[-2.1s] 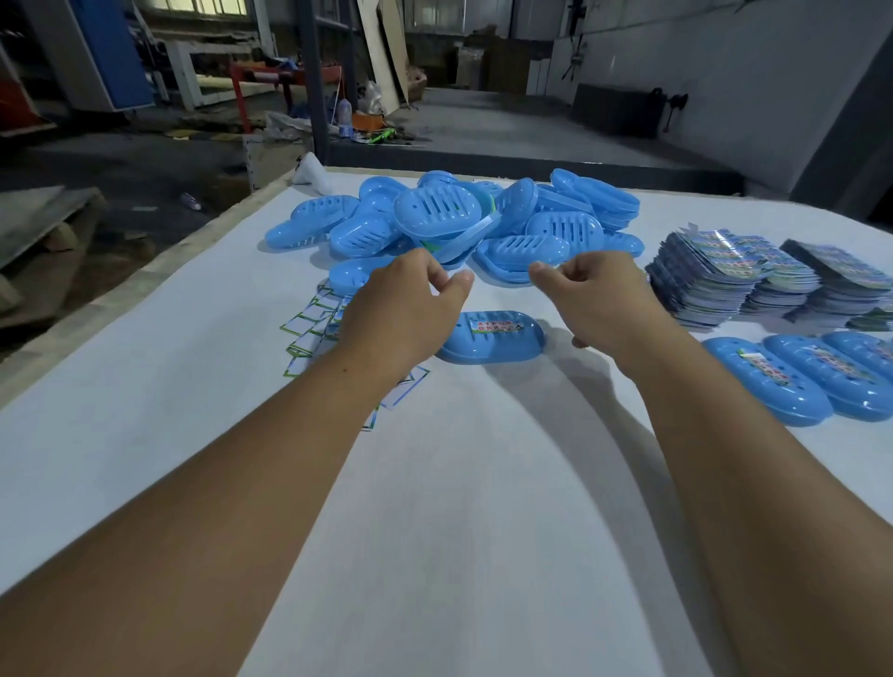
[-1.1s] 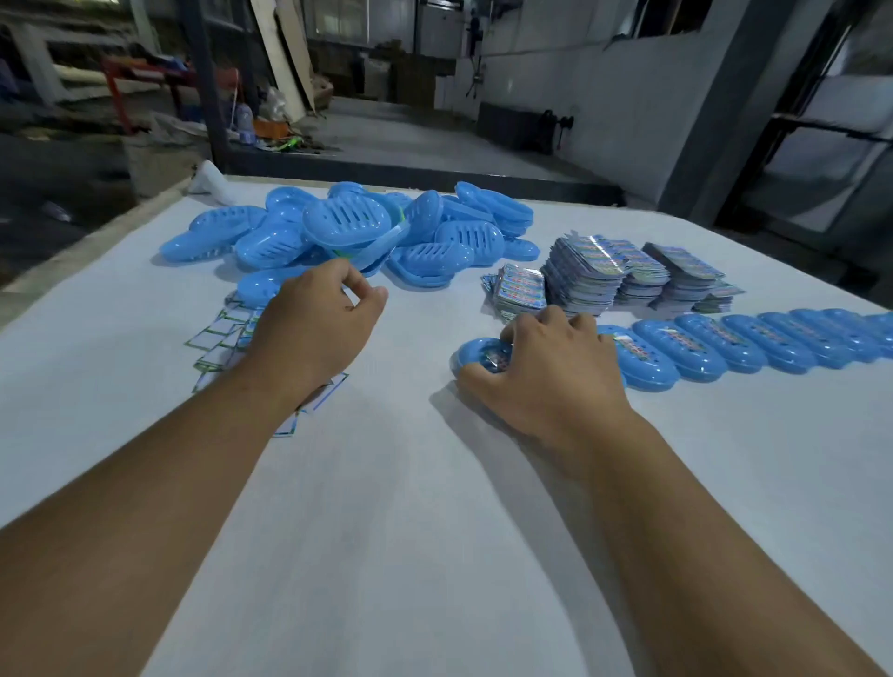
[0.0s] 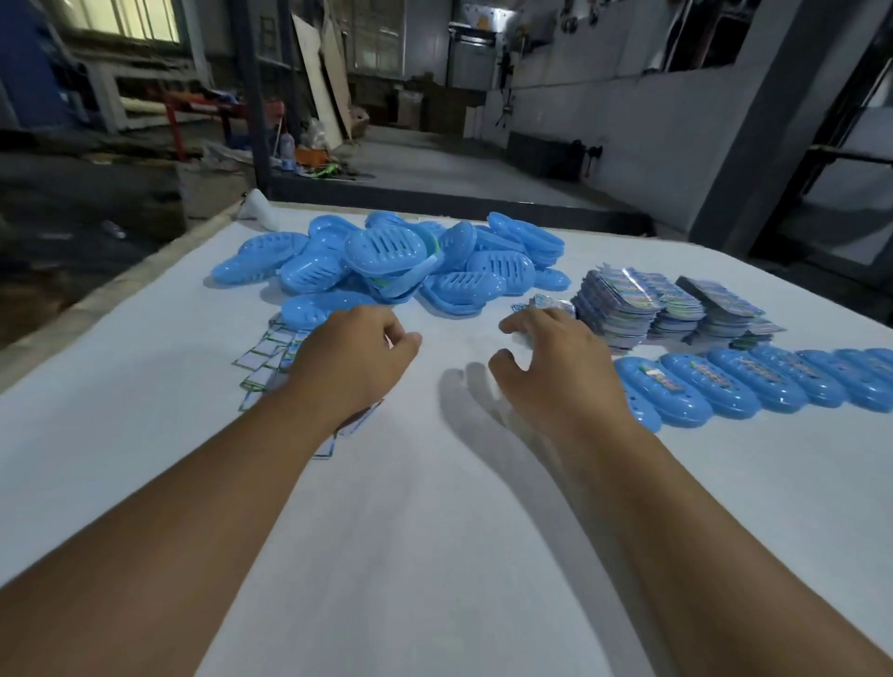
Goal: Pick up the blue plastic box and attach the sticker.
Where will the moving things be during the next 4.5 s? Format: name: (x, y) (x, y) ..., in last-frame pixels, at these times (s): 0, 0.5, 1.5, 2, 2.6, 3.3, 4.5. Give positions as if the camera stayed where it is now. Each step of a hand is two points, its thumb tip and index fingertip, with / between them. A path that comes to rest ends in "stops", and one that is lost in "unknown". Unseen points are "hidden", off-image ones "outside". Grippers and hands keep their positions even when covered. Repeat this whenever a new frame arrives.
blue plastic soap box: (321, 307) (333, 309) (402, 343) (439, 353) (440, 357) (441, 357) (441, 364)
colorful sticker sheet: hidden (317, 365) (317, 365) (317, 365) (312, 355) (341, 308) (360, 292)
small colorful sticker: hidden hidden hidden hidden hidden (340, 318) (360, 302)
small colorful sticker: hidden hidden hidden hidden hidden (351, 298) (366, 279)
left hand: (417, 332)/(396, 351) (330, 318)/(319, 309) (381, 289)/(386, 330) (320, 308)/(290, 324) (340, 346)/(300, 308) (338, 275)/(340, 308) (353, 268)/(342, 264)
right hand: (500, 351)/(500, 327) (429, 330)/(426, 313) (397, 378)/(396, 302) (437, 372)/(445, 326) (434, 376)/(447, 333) (426, 371)/(447, 319) (430, 318)/(439, 299)

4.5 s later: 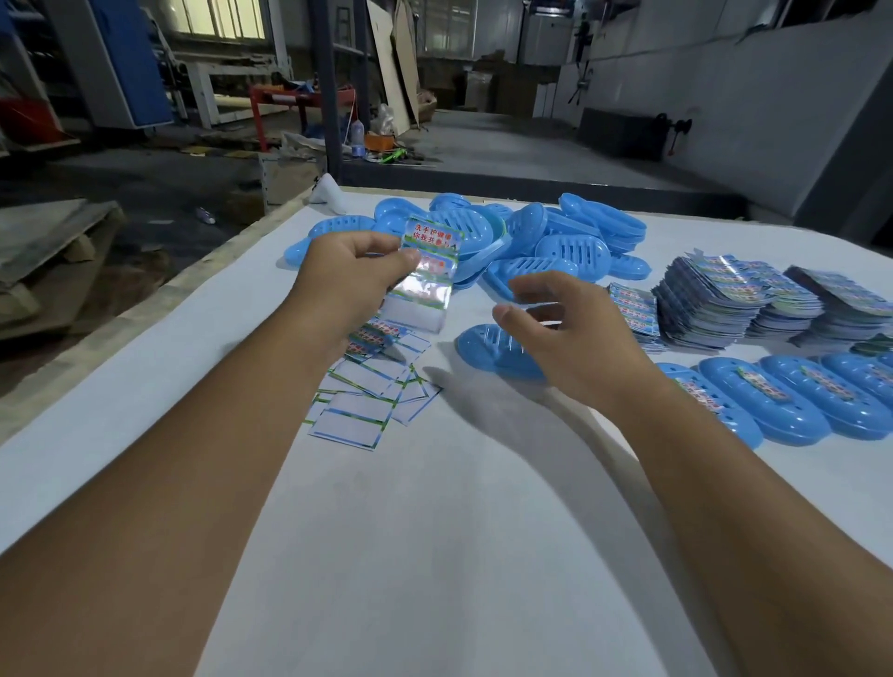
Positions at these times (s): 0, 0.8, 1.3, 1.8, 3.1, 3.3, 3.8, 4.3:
colorful sticker sheet: (424, 275) (503, 292) (498, 296) (497, 294) (482, 301) (481, 299) (457, 300) (380, 324)
small colorful sticker: (423, 286) (499, 305) (495, 305) (495, 307) (514, 316) (522, 314) (541, 310) (525, 313)
small colorful sticker: (430, 262) (501, 280) (498, 283) (498, 280) (486, 287) (485, 284) (461, 288) hidden
left hand: (417, 250)/(406, 246) (472, 302)/(470, 267) (481, 304)/(470, 264) (489, 305)/(476, 270) (466, 301)/(471, 283) (463, 300)/(469, 280) (435, 301)/(446, 283) (346, 322)/(345, 307)
right hand: (495, 306)/(506, 285) (513, 293)/(508, 287) (500, 302)/(506, 318) (501, 304)/(497, 327) (544, 316)/(535, 341) (550, 311)/(544, 338) (564, 303)/(552, 324) (546, 309)/(537, 330)

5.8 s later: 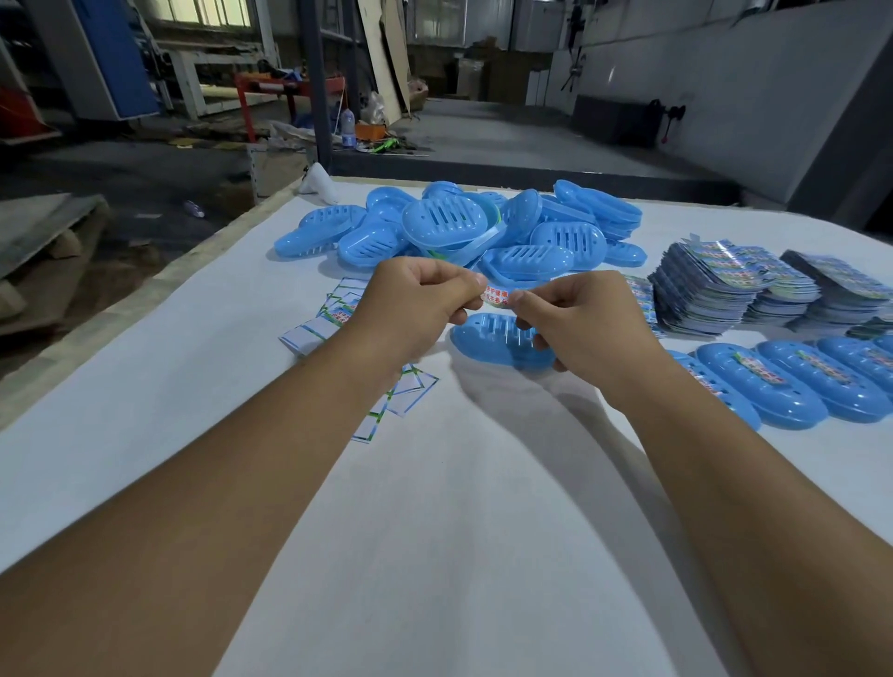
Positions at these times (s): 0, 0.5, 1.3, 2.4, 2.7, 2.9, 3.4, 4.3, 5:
blue plastic soap box: (502, 342) (502, 342) (510, 347) (511, 341) (501, 340) (509, 342) (600, 377) hidden (690, 376)
small colorful sticker: (497, 296) (504, 303) (509, 326) (508, 330) (509, 329) (519, 336) (611, 376) hidden (682, 367)
left hand: (478, 277)/(479, 286) (494, 297)/(486, 298) (502, 320)/(493, 317) (483, 294)/(467, 288) (465, 277)/(461, 279) (476, 284)/(471, 285) (495, 298)/(490, 299) (382, 273)/(381, 280) (415, 307)/(382, 262)
right hand: (512, 291)/(519, 326) (521, 290)/(532, 327) (526, 319)/(552, 330) (521, 305)/(552, 324) (487, 341)/(485, 298) (480, 358)/(492, 314) (569, 375)/(605, 357) (583, 327)/(606, 300) (499, 319)/(506, 296)

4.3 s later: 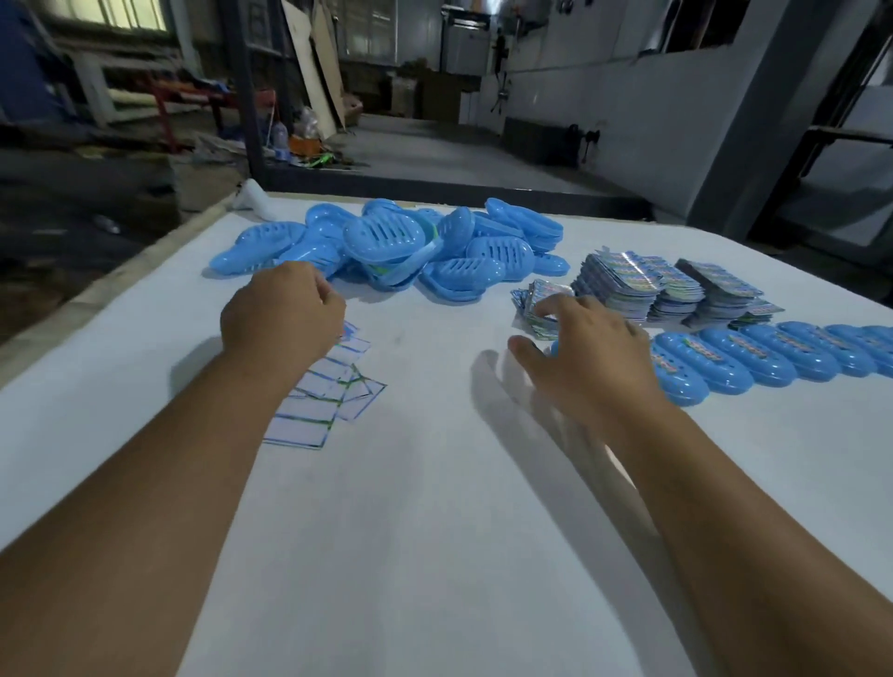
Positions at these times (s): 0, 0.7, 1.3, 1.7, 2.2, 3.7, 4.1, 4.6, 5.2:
blue plastic soap box: (385, 235) (385, 235) (397, 237) (438, 297) (438, 352) (426, 355) stops
colorful sticker sheet: (272, 344) (272, 344) (272, 344) (272, 344) (272, 344) (311, 313) (417, 319) (437, 320) (440, 322)
small colorful sticker: hidden hidden hidden hidden hidden hidden (414, 304) (434, 308) (427, 307)
left hand: (328, 288)/(326, 295) (361, 319)/(327, 277) (394, 270)/(383, 217) (428, 330)/(418, 263) (427, 382)/(432, 295) (289, 288)/(304, 277) (410, 303)/(387, 264) (408, 306)/(400, 268) (418, 307)/(409, 272)
right hand: (515, 331)/(534, 307) (441, 328)/(447, 306) (450, 315)/(460, 292) (483, 274)/(493, 262) (436, 337)/(444, 328) (439, 332)/(447, 327) (434, 300)/(447, 276) (448, 297)/(461, 268) (427, 304)/(439, 321)

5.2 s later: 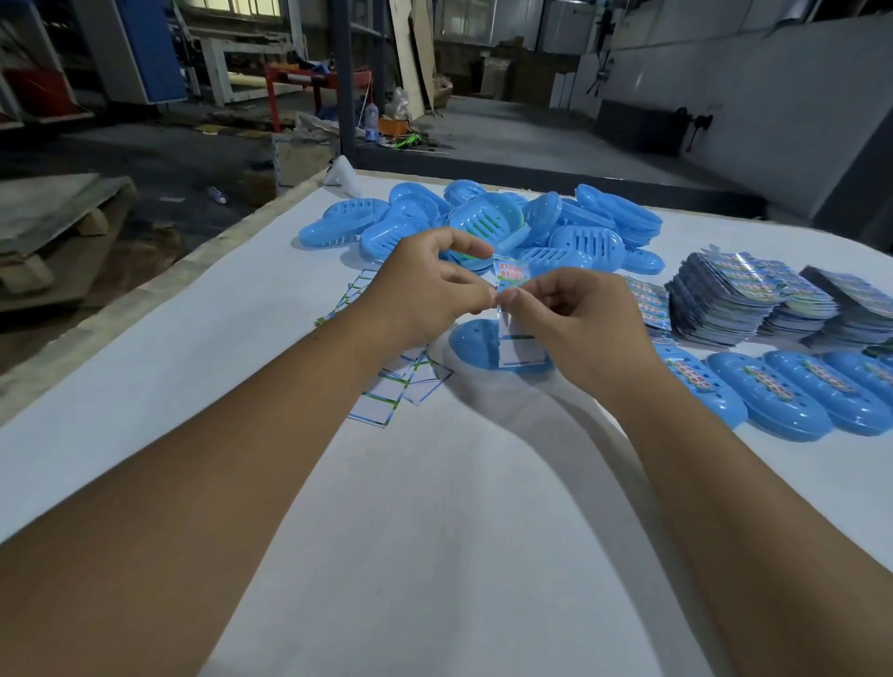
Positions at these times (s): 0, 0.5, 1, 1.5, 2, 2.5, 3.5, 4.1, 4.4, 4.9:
blue plastic soap box: (495, 346) (495, 346) (495, 346) (495, 346) (495, 346) (495, 346) (495, 346) (495, 346) (513, 354) (513, 355)
colorful sticker sheet: (518, 311) (516, 308) (494, 305) (455, 311) (391, 339) hidden hidden hidden hidden hidden
small colorful sticker: (505, 295) (515, 291) (523, 288) (552, 282) (541, 287) (522, 296) (519, 296) (511, 321) (509, 330) (512, 329)
left hand: (495, 294)/(489, 255) (487, 291)/(480, 256) (463, 283)/(457, 263) (439, 267)/(448, 281) (366, 309)/(364, 318) (503, 281)/(487, 299) (514, 284)/(502, 295) (517, 315)/(480, 337) (497, 326)/(476, 342) (508, 324)/(476, 335)
right hand: (505, 291)/(515, 311) (533, 287)/(524, 309) (542, 287)/(537, 311) (575, 280)/(568, 294) (560, 284)/(551, 299) (540, 292)/(541, 315) (534, 284)/(533, 313) (518, 315)/(546, 347) (513, 321)/(537, 347) (512, 325)/(534, 345)

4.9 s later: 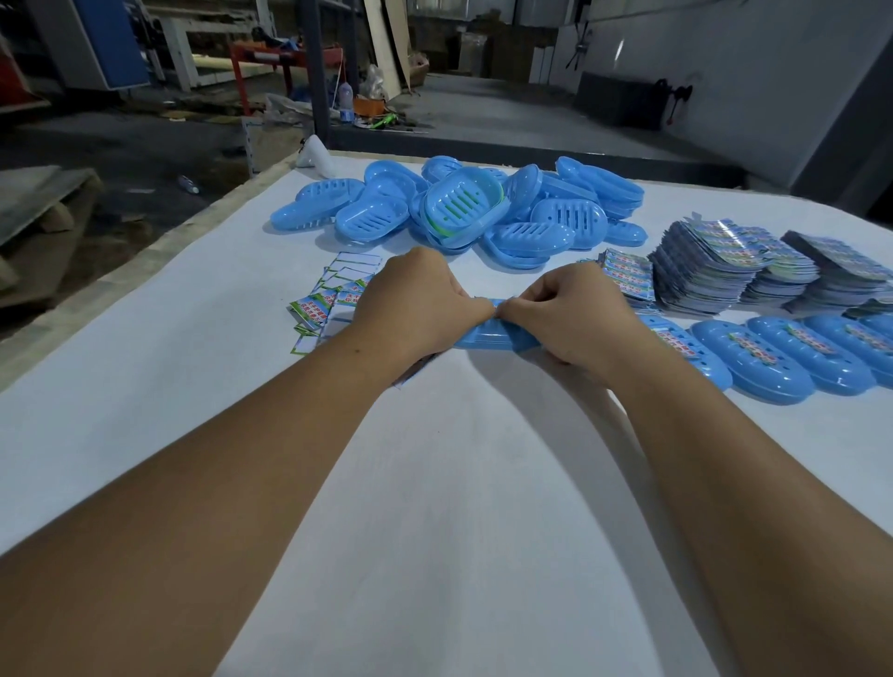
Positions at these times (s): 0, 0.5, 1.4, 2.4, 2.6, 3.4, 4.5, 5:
blue plastic soap box: (495, 329) (495, 332) (483, 323) (605, 345) (613, 349) (711, 359) stops
blue plastic soap box: (465, 202) (465, 202) (465, 202) (465, 202) (465, 202) (465, 202) (464, 184) (487, 262)
small colorful sticker: (495, 306) (492, 307) (484, 310) (607, 340) (619, 345) hidden (680, 348) (680, 348)
left hand: (491, 301)/(458, 314) (489, 294)/(454, 293) (461, 242)/(431, 269) (475, 257)/(450, 273) (475, 257)/(453, 271) (361, 219)/(357, 228) (453, 203)/(451, 204) (438, 232)/(457, 247)
right hand: (495, 301)/(518, 321) (508, 298)/(540, 325) (490, 299)/(495, 281) (563, 345)/(601, 327) (573, 343)/(618, 334) (556, 299)/(561, 279) (507, 268)/(507, 251) (478, 297)/(485, 227)

